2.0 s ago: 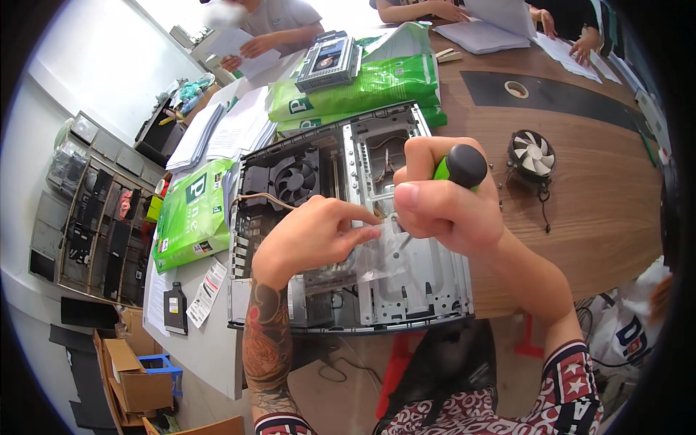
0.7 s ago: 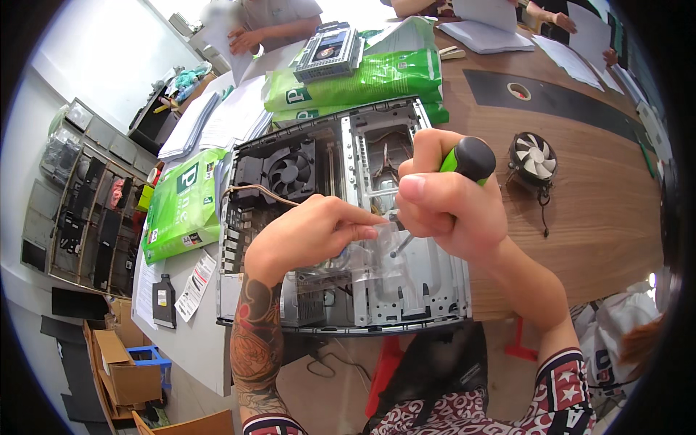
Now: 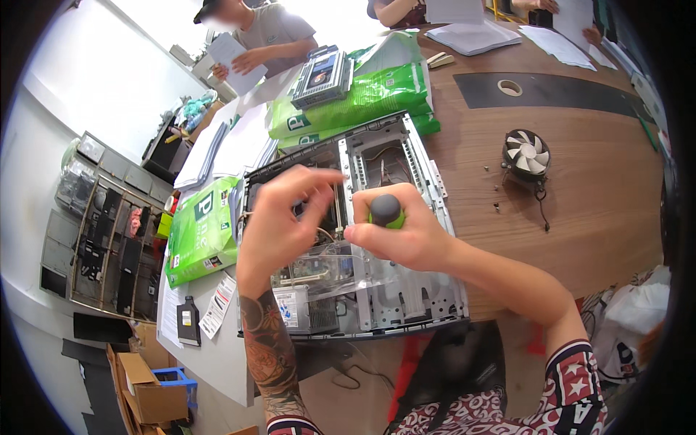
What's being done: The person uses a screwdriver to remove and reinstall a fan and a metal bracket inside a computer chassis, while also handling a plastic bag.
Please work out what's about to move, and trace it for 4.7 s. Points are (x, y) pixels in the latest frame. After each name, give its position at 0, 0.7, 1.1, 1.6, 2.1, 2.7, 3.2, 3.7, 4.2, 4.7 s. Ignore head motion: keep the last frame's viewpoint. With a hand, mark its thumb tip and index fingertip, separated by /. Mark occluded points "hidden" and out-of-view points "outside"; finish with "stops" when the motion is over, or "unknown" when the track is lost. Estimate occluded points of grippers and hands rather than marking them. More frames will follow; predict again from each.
green-handled screwdriver: (386, 213) (374, 208) (368, 205) (366, 215) (382, 197) (398, 195) (394, 192) (402, 192) (414, 194) (416, 198)
clear plastic packaging: (339, 272) (351, 270) (351, 270) (351, 270) (356, 260) (360, 190) (361, 176) (311, 160) (304, 155) (300, 158)
left hand: (330, 197)/(342, 184) (449, 150)/(431, 154) (345, 151)/(362, 151) (366, 145)/(385, 147) (338, 187)/(347, 187) (371, 208)/(361, 150) (363, 191)/(361, 138) (322, 170)/(303, 127) (322, 170)/(292, 124) (309, 170)/(284, 124)
right hand: (350, 235)/(371, 242) (338, 241)/(335, 230) (346, 224)/(352, 231) (347, 233)/(358, 237) (353, 208)/(365, 217) (375, 209)/(402, 185) (406, 212)/(407, 183) (421, 207)/(423, 189) (439, 209)/(442, 190) (438, 219)/(444, 196)

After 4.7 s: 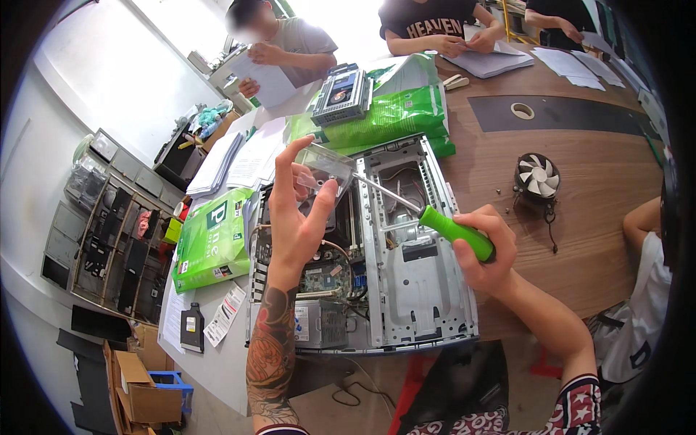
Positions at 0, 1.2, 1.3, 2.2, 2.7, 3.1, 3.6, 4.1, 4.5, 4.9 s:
green-handled screwdriver: (433, 219) (427, 221) (427, 219) (425, 211) (421, 205) (378, 182) (383, 180) (384, 184) (378, 181) (376, 172)
clear plastic packaging: (323, 174) (337, 173) (351, 173) (383, 196) (380, 192) (343, 182) (353, 181) (357, 183) (351, 175) (341, 163)
left hand: (330, 187)/(308, 140) (347, 188)/(315, 145) (358, 195)/(337, 151) (377, 224)/(372, 179) (373, 224)/(369, 177) (333, 195)/(329, 162) (347, 188)/(353, 149) (347, 192)/(353, 150) (340, 188)/(347, 147) (333, 189)/(336, 147)
right hand: (453, 239)/(460, 217) (445, 246)/(457, 220) (444, 246)/(456, 218) (434, 232)/(447, 208) (424, 229)/(438, 206) (512, 218)/(529, 185) (626, 252)/(644, 242) (623, 233)/(636, 246) (620, 256)/(630, 249) (512, 194)/(522, 185)

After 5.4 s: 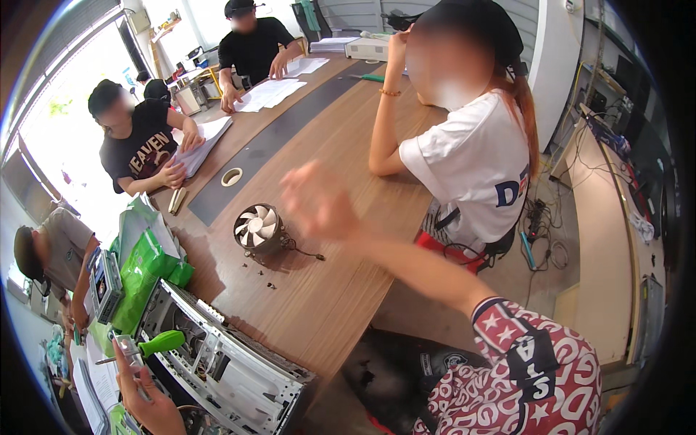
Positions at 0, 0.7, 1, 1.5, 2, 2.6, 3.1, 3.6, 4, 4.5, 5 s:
green-handled screwdriver: (150, 347) (160, 332) (160, 349) (171, 352) (173, 348) (157, 334) (157, 334) (157, 333) (158, 333) (168, 345) (177, 340)
clear plastic packaging: (130, 357) (145, 341) (146, 355) (151, 365) (153, 359) (143, 349) (143, 351) (142, 354) (142, 355) (146, 363) (156, 356)
left hand: (142, 373)/(121, 345) (150, 356)/(126, 328) (152, 368)/(125, 337) (155, 373)/(132, 343) (156, 366)/(140, 339) (146, 370)/(126, 342) (170, 384)/(145, 368) (277, 277)/(259, 258) (144, 360)/(128, 346) (150, 362)/(133, 340) (159, 367)/(144, 341)
right hand: (292, 193)/(293, 187) (386, 111)/(384, 112) (372, 127)/(377, 122) (364, 135)/(371, 136) (384, 132)/(382, 125) (360, 172)/(362, 151) (372, 195)/(363, 151) unknown

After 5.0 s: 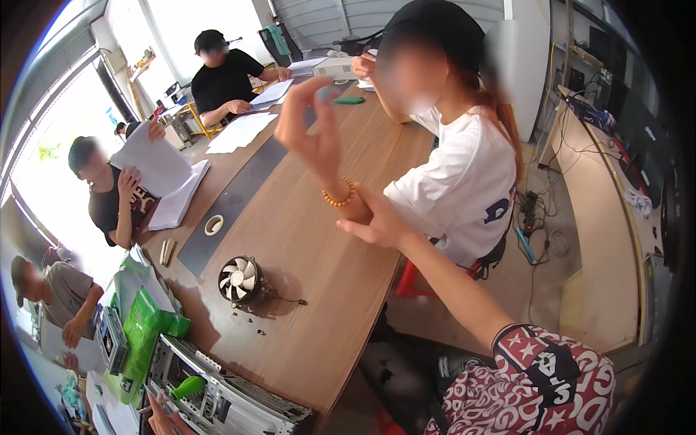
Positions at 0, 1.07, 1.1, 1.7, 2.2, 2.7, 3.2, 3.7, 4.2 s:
green-handled screwdriver: (182, 390) (202, 395) (200, 394) (186, 404) (182, 385) (190, 387) (194, 395) (194, 394) (220, 312)
clear plastic packaging: (165, 406) hidden hidden (155, 415) (163, 407) (144, 424) (129, 424) (133, 414) (221, 424)
left hand: (169, 415)/(152, 394) (184, 431)/(164, 411) (183, 431)/(163, 410) (168, 432)/(149, 419) (175, 414)/(142, 397) (136, 431)/(120, 419) outside/(118, 434) (135, 432)/(121, 424) (199, 428)/(201, 423)
right hand: (342, 220)/(346, 194) (322, 221)/(319, 183) (322, 219)/(321, 179) (213, 418)/(182, 389) (203, 388)/(190, 371) (208, 387)/(195, 372) (212, 392)/(198, 381) (211, 390)/(197, 379) (201, 270)/(209, 266)

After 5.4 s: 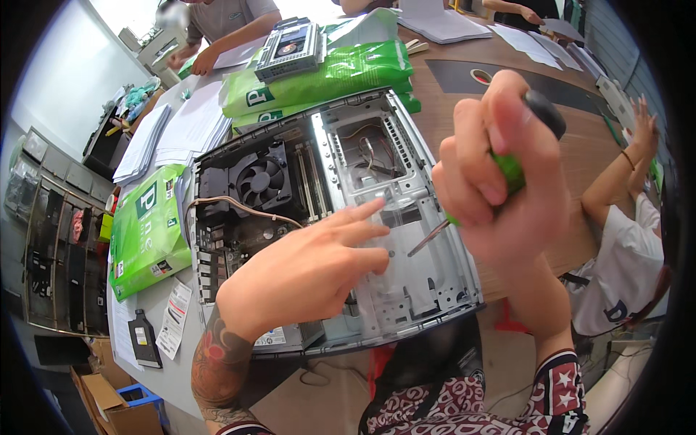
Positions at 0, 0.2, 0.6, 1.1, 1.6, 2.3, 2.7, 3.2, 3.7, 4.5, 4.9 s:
green-handled screwdriver: (502, 177) (520, 193) (516, 197) (540, 164) (555, 181) (565, 212) (565, 214) (553, 210) (555, 180) (430, 205) (417, 214)
clear plastic packaging: (394, 261) (394, 267) (395, 257) (396, 253) (401, 262) (401, 262) (403, 260) (401, 253) (396, 253) (408, 320) (405, 323)
left hand: (347, 272)/(375, 269) (355, 267)/(383, 258) (334, 294)/(391, 275) (349, 294)/(386, 272) (358, 291)/(398, 270) (361, 291)/(386, 269) (361, 285)/(386, 261) (336, 302)/(395, 277) (338, 303)/(389, 283) (341, 305)/(374, 283) (338, 306)/(357, 297)
right hand: (518, 86)/(504, 137) (574, 93)/(553, 137) (521, 125)/(506, 159) (489, 157)/(498, 170) (525, 164)/(528, 187) (581, 167)/(565, 190) (588, 171)/(570, 192) (567, 173)/(549, 188) (520, 178)/(519, 178) (365, 206)/(395, 215) (354, 225)/(380, 231)

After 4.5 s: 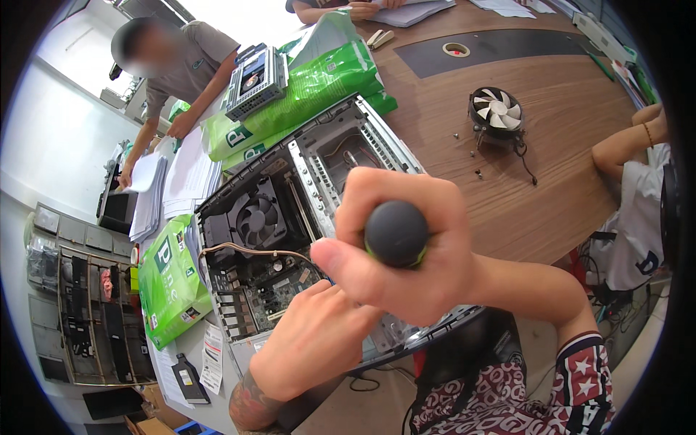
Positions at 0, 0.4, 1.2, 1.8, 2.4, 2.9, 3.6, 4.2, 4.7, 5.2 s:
green-handled screwdriver: (396, 235) (382, 248) (353, 244) (345, 224) (385, 198) (381, 209) (377, 221) (378, 209) (450, 171) (425, 142)
clear plastic packaging: (419, 332) (416, 335) (421, 319) (421, 319) (421, 319) (421, 319) (421, 319) (406, 297) (426, 206) (403, 145)
left hand: (352, 327)/(380, 301) (349, 328)/(366, 316) (292, 328)/(345, 309) unknown
right hand: (325, 252)/(358, 255) (319, 273)/(346, 274) (301, 260)/(328, 263) (300, 253)/(331, 247) (320, 227)/(339, 231) (313, 248)/(307, 207) (336, 244)/(367, 243) (346, 229)/(362, 212) (443, 138)/(437, 151) (447, 142)/(433, 128)

